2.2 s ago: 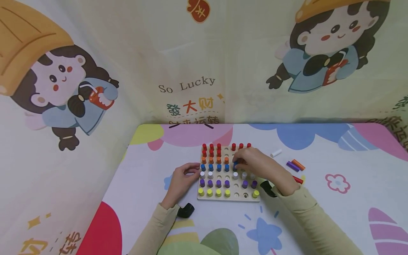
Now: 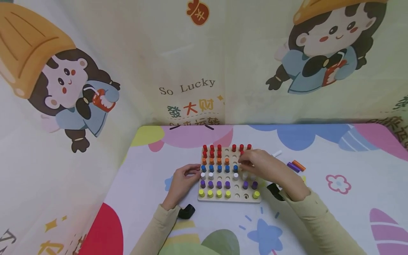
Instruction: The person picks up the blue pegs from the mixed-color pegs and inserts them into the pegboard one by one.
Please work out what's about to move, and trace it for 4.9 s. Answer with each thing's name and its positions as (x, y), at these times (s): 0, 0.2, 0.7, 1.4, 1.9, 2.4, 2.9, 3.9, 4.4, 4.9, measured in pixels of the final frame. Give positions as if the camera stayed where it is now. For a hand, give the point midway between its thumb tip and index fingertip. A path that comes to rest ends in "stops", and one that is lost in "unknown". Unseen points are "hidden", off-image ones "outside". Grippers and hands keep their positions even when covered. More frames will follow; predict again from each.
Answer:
right hand: (240, 169) (242, 169) (251, 170) (265, 171) (273, 174) (277, 176) (277, 178) (276, 179) (276, 178) (273, 180)

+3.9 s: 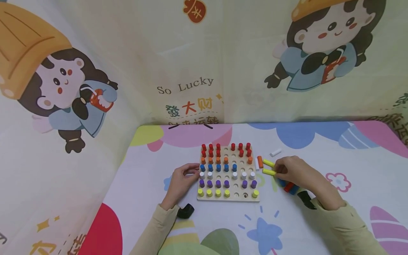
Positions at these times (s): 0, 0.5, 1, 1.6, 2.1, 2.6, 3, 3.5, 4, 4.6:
blue wooden peg: (282, 183) (281, 182) (281, 184) (282, 179) (279, 174) (273, 170) (267, 166) (260, 166) (255, 167) (247, 167)
right hand: (275, 178) (275, 176) (272, 179) (273, 174) (274, 170) (269, 167) (264, 163) (258, 163) (253, 165) (247, 166)

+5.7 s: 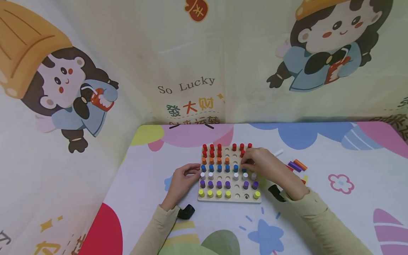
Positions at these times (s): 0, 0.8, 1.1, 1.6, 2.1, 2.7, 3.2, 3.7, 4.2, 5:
right hand: (242, 170) (241, 173) (241, 173) (248, 169) (257, 168) (269, 171) (276, 174) (284, 182) (289, 194) (295, 200)

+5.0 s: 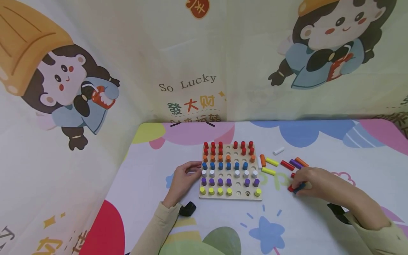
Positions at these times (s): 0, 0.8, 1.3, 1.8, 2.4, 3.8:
blue wooden peg: (300, 187) (301, 186) (300, 185) hidden hidden (281, 182)
right hand: (296, 198) (296, 198) (293, 195) (289, 189) (286, 189) (274, 179)

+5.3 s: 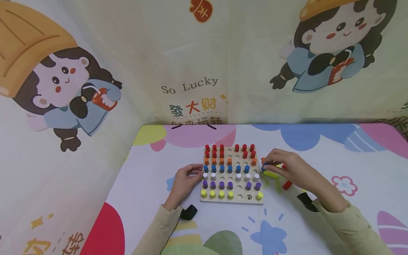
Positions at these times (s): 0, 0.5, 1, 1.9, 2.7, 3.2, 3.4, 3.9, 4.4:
blue wooden peg: (263, 169) (261, 167) (258, 168) stops
right hand: (265, 170) (263, 170) (259, 170) (255, 170) (255, 171) (257, 171) stops

